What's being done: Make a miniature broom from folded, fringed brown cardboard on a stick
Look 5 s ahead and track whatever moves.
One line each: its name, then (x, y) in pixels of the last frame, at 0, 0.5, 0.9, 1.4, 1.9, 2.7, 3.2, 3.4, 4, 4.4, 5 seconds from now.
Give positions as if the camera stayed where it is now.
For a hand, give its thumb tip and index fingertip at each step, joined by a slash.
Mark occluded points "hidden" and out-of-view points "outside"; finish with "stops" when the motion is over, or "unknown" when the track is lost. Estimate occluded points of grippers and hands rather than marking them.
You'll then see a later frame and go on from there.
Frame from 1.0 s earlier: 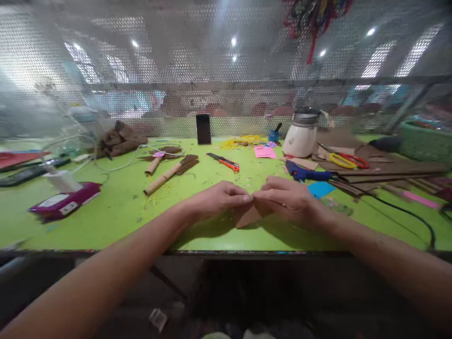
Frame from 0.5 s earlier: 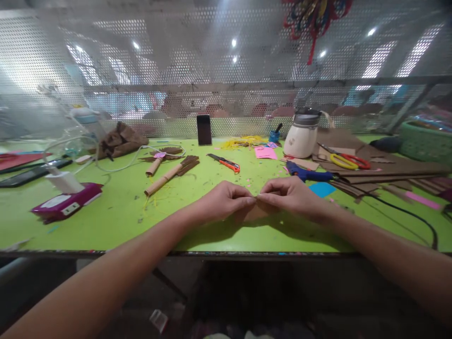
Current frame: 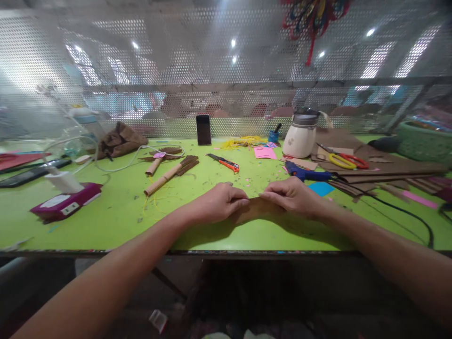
brown cardboard piece: (254, 209) (251, 209) (254, 207) (252, 202) (247, 211) (253, 203) (247, 190) (257, 213) (246, 215) stops
left hand: (248, 204)/(239, 217) (239, 205)/(230, 215) (235, 201)/(226, 205) (245, 200)/(237, 202) (253, 200)/(239, 217) (250, 195)/(231, 209) (243, 200)/(249, 207) (240, 179)/(243, 189) (235, 205)/(235, 208) (242, 205)/(241, 208) (236, 207)/(236, 208)
right hand: (262, 197)/(274, 208) (262, 203)/(268, 211) (263, 197)/(276, 209) (262, 193)/(270, 205) (255, 204)/(255, 209) (267, 182)/(257, 187) (251, 184)/(245, 190) (249, 201)/(252, 208) (250, 205)/(251, 208) (248, 205)/(248, 209) (257, 206)/(258, 210)

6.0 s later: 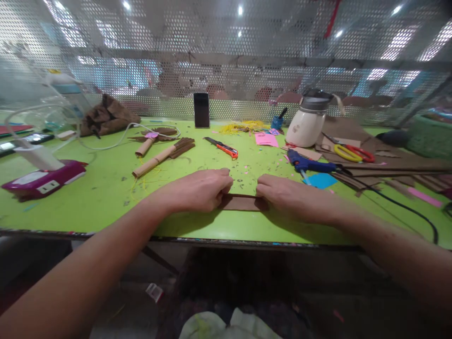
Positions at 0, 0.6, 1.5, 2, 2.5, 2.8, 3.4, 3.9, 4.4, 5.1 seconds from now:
brown cardboard piece: (241, 202) (237, 196) (249, 192) (249, 191) (247, 191) (247, 191) (251, 185) (251, 176) (259, 183) (254, 195)
left hand: (221, 196)/(223, 201) (245, 185)/(227, 199) (243, 191)/(243, 194) (248, 193)/(246, 197) (237, 192)/(238, 197) (239, 194)/(237, 196) (232, 190)/(234, 192) (236, 175)/(226, 188) (243, 178)/(221, 196) (243, 165)/(247, 179)
right hand: (263, 203)/(265, 206) (260, 192)/(264, 200) (250, 196)/(255, 203) (252, 189)/(254, 198) (250, 192)/(252, 199) (253, 189)/(252, 197) (259, 178)/(263, 183) (269, 164)/(269, 176) (274, 161)/(264, 156) (257, 190)/(255, 196)

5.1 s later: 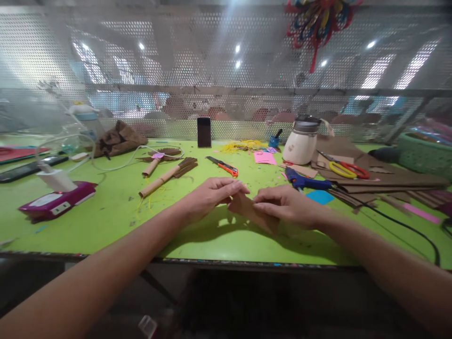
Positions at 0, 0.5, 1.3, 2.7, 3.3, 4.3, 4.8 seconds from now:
brown cardboard piece: (254, 214) (245, 219) (244, 221) (243, 218) (245, 218) (239, 215) (247, 205)
left hand: (243, 186)/(248, 198) (237, 210)/(233, 216) (238, 212)/(241, 213) (224, 213)/(224, 219) (224, 214)/(226, 220) (251, 208)/(255, 228) (251, 206)/(248, 217)
right hand: (257, 209)/(256, 215) (253, 213)/(250, 216) (249, 212)/(248, 217) (262, 218)/(264, 222) (263, 218)/(265, 224) (262, 208)/(263, 215) (260, 204)/(254, 200)

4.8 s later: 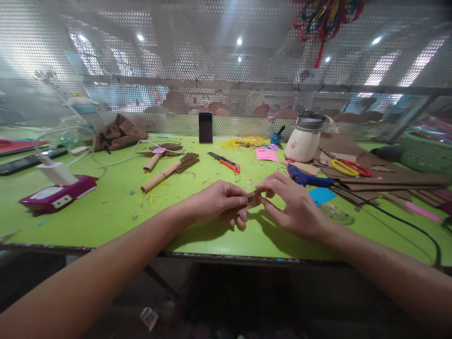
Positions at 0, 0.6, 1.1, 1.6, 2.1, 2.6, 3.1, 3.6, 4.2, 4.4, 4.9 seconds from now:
left hand: (255, 202)/(252, 212) (255, 202)/(256, 202) (249, 202)/(245, 209) (260, 208)/(252, 220) (259, 205)/(249, 214) (252, 195)/(239, 209) (261, 206)/(247, 215) (246, 203)/(237, 213) (244, 197)/(231, 209) (251, 201)/(250, 203) (249, 204)/(243, 211)
right hand: (263, 200)/(258, 196) (258, 197)/(261, 201) (259, 207)/(257, 203) (261, 205)/(260, 211) (261, 204)/(258, 209) (267, 189)/(271, 197) (260, 202)/(260, 208) (262, 196)/(272, 207) (266, 188)/(277, 200) (261, 193)/(273, 206) (258, 203)/(274, 217)

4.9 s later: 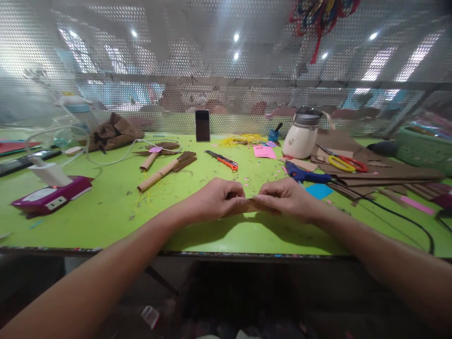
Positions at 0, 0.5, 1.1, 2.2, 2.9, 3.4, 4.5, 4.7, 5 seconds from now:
brown cardboard piece: (251, 205) (256, 204) (263, 197) (243, 209) (245, 209) stops
left hand: (246, 201)/(240, 208) (254, 201)/(244, 210) (255, 195)/(256, 199) (235, 202)/(232, 207) (243, 203)/(242, 206) (245, 202)/(243, 206) (236, 201)/(234, 207) (231, 201)/(230, 207) (227, 202)/(229, 209)
right hand: (255, 200)/(271, 214) (266, 211)/(251, 197) (266, 193)/(259, 196) (251, 205)/(248, 209) (250, 203)/(248, 208) (249, 207)/(248, 209) (261, 204)/(262, 209) (265, 205)/(265, 208) (274, 209)/(269, 211)

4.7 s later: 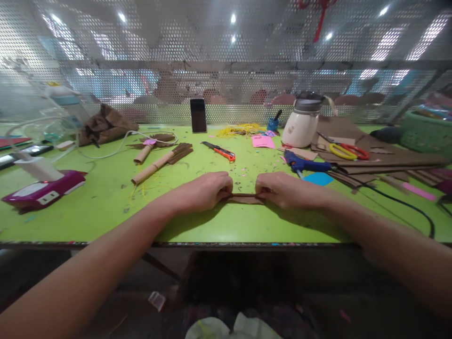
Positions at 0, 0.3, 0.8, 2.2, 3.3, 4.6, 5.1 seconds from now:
brown cardboard piece: (244, 199) (244, 199) (244, 199) (243, 187) (247, 184) (251, 188) (256, 178)
left hand: (227, 192)/(227, 198) (223, 193)/(225, 200) (228, 197)/(228, 203) (242, 185)/(234, 200) (241, 187)/(239, 193) (252, 191)/(250, 201) (255, 180)/(236, 191)
right hand: (262, 195)/(263, 198) (271, 199)/(266, 201) (262, 201)/(263, 206) (253, 187)/(250, 180) (255, 184)/(255, 191) (252, 187)/(256, 194) (260, 174)/(269, 180)

